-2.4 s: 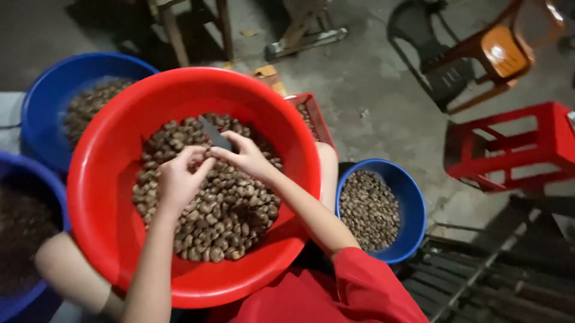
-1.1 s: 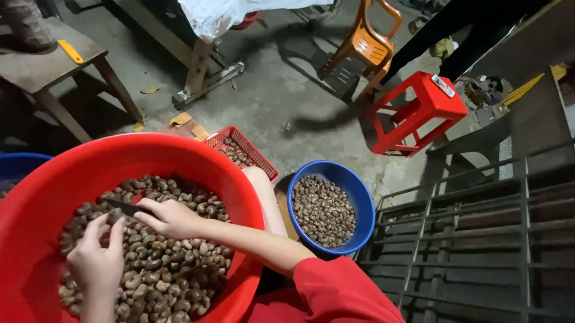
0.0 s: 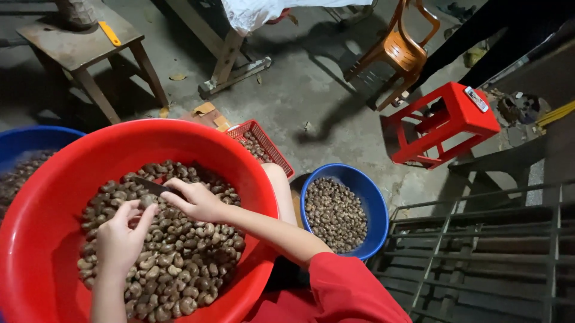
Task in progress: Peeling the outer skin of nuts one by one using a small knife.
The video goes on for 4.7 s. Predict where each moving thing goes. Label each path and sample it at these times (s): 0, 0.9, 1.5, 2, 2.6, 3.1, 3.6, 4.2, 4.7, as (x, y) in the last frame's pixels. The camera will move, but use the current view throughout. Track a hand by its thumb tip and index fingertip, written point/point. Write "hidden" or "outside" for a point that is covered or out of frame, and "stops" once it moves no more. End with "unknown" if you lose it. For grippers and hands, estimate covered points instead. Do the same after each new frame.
small dark-bladed knife: (158, 188) (160, 181) (166, 194) (172, 182) (286, 136) (209, 136) (199, 138) (187, 156) (157, 203)
large red plastic basin: (139, 235) (139, 235) (139, 235) (139, 235) (139, 235) (142, 252) (141, 242) stops
brown cashew nut: (148, 201) (149, 196) (151, 200) (161, 203) hidden hidden hidden hidden hidden
brown cashew nut: hidden hidden hidden hidden hidden hidden hidden (127, 221) (133, 211)
left hand: (153, 212)/(143, 207) (158, 205)/(152, 196) (155, 205)/(146, 200) (159, 209)/(153, 204) (151, 218)/(134, 211) (229, 212)/(210, 195) (204, 259)/(209, 246) (120, 224)/(133, 215) (134, 222)/(123, 211)
right hand: (169, 197)/(167, 194) (158, 193)/(158, 192) (176, 201)/(171, 194) (176, 192)/(173, 190) (276, 138)/(283, 136) (200, 142)/(204, 146) (195, 148)/(200, 147) (185, 163)/(189, 158) (166, 206)/(163, 202)

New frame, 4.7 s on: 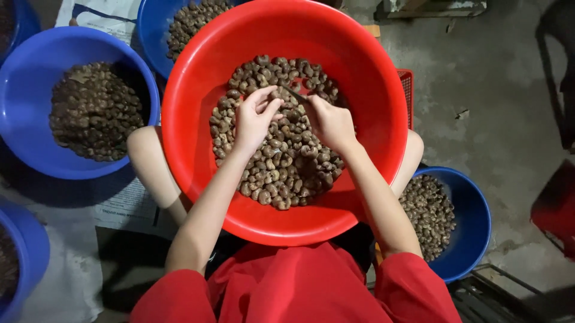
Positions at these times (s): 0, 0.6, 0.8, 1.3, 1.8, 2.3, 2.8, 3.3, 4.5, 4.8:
small dark-bladed knife: (303, 100) (301, 103) (315, 88) (318, 93) (302, 101) (307, 97) (302, 103) (312, 91) (314, 99) (318, 95)
brown cashew nut: (282, 93) (288, 95) (298, 106) (303, 107) (288, 96) (289, 97) (290, 105) (299, 112) (298, 107) (298, 106)
left hand: (277, 103)/(275, 87) (283, 100)/(281, 87) (295, 112)/(295, 100) (299, 109)/(303, 101) (284, 101)/(283, 92) (286, 103)/(282, 92) (290, 110)/(285, 99) (300, 123)/(294, 109) (290, 106)/(293, 102) (295, 111)/(291, 104)
right hand: (307, 108)/(307, 103) (308, 112)/(310, 110) (317, 100)/(314, 105) (306, 107)/(309, 102) (306, 108)/(305, 106) (312, 105)/(311, 100) (309, 108)/(308, 105) (303, 108)/(305, 100) (294, 114)/(301, 103) (301, 111)/(306, 99)

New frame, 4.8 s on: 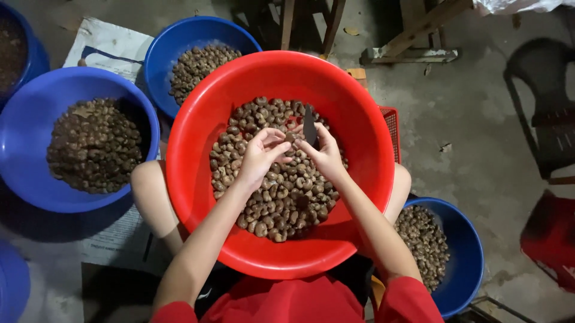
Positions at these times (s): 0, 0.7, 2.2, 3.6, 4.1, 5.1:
small dark-bladed knife: (310, 128) (302, 128) (424, 120) (376, 88) (377, 88) (299, 122)
large red plastic basin: (280, 164) (280, 164) (280, 164) (287, 158) (290, 155) (282, 160)
left hand: (289, 143)/(285, 136) (285, 139)/(284, 138) (292, 167)/(286, 162) (260, 142)/(261, 124) (301, 136)/(302, 132) (285, 129)/(282, 117)
right hand: (294, 143)/(298, 132) (310, 133)/(309, 130) (402, 117)/(414, 121) (369, 93)/(362, 95) (369, 95)/(363, 97) (303, 129)/(300, 125)

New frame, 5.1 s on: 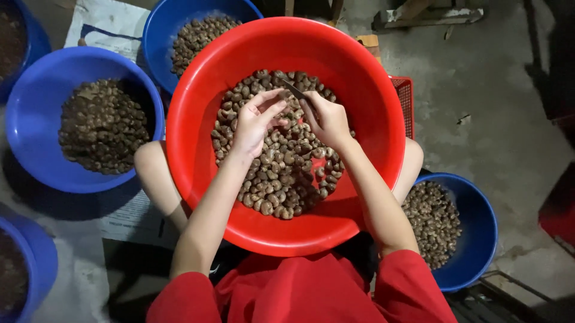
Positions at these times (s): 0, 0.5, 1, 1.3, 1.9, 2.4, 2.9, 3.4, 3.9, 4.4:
small dark-bladed knife: (299, 94) (299, 94) (304, 90) (309, 87) (301, 90) (306, 85) (307, 85) (297, 96) (333, 73) (488, 114)
brown cashew nut: (286, 95) (281, 94) (286, 101) (295, 101) (274, 91) (275, 92) (289, 102) (280, 101) (333, 92) hidden
left hand: (285, 103)/(281, 90) (279, 101)/(276, 91) (291, 109)/(283, 95) (291, 115)/(294, 101) (276, 95)/(270, 84) (278, 97)/(274, 86) (292, 108)/(288, 97) (287, 107)/(280, 97) (306, 121)/(298, 97) (311, 148)/(316, 122)
right hand: (304, 101)/(300, 98) (305, 100)/(301, 94) (308, 97)/(309, 97) (294, 108)/(300, 101) (309, 106)/(306, 95) (309, 97)/(309, 93) (300, 99)/(301, 97) (303, 103)/(300, 99) (318, 93)/(327, 90) (472, 112)/(484, 117)

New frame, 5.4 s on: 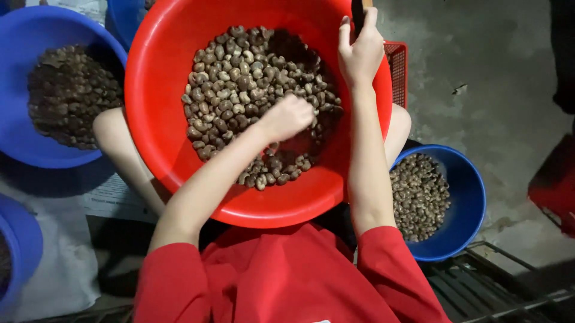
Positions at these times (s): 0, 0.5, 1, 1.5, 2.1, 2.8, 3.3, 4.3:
small dark-bladed knife: (358, 14) (349, 15) (282, 37) (285, 38) (274, 54) (279, 40) (264, 55) (276, 44)
brown cashew nut: hidden (310, 101) (268, 53) (263, 58) (242, 43) (262, 63) (244, 50) (259, 61)
left hand: (308, 119)/(305, 118) (300, 119)/(300, 107) (265, 62)/(264, 53) (265, 67)/(263, 57) (240, 49)/(241, 38) (262, 72)/(263, 54) (245, 56)/(240, 40) (259, 62)/(260, 52)
right hand: (347, 21)/(357, 18) (340, 26)/(348, 20) (273, 56)/(277, 53) (269, 57)/(278, 53) (278, 58)/(278, 54) (268, 62)/(272, 55) (274, 67)/(274, 62) (269, 62)/(271, 61)

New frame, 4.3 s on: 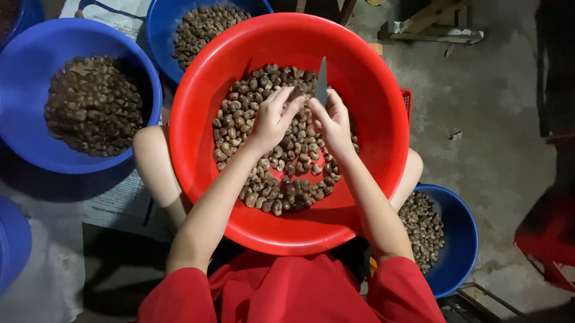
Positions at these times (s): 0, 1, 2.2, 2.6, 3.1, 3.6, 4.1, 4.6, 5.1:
small dark-bladed knife: (321, 86) (312, 88) (327, 84) (331, 87) (320, 90) (441, 105) (453, 115) (308, 100) (323, 104)
brown cashew nut: (304, 99) (296, 92) (308, 106) (305, 106) (301, 100) (409, 112) hidden hidden hidden
left hand: (304, 100)/(304, 91) (300, 97)/(293, 108) (311, 117)/(304, 101) (307, 109)/(311, 116) (304, 109)/(296, 123) (293, 116)/(290, 109) (296, 110)/(299, 107) (297, 99)/(294, 89) (301, 101)/(298, 93)
right hand: (312, 101)/(313, 100) (316, 98)/(321, 97) (317, 95)/(318, 94) (326, 96)/(323, 99) (322, 98)/(326, 101) (417, 106)/(424, 103) (434, 116)/(439, 115) (318, 115)/(316, 106) (330, 117)/(327, 106)

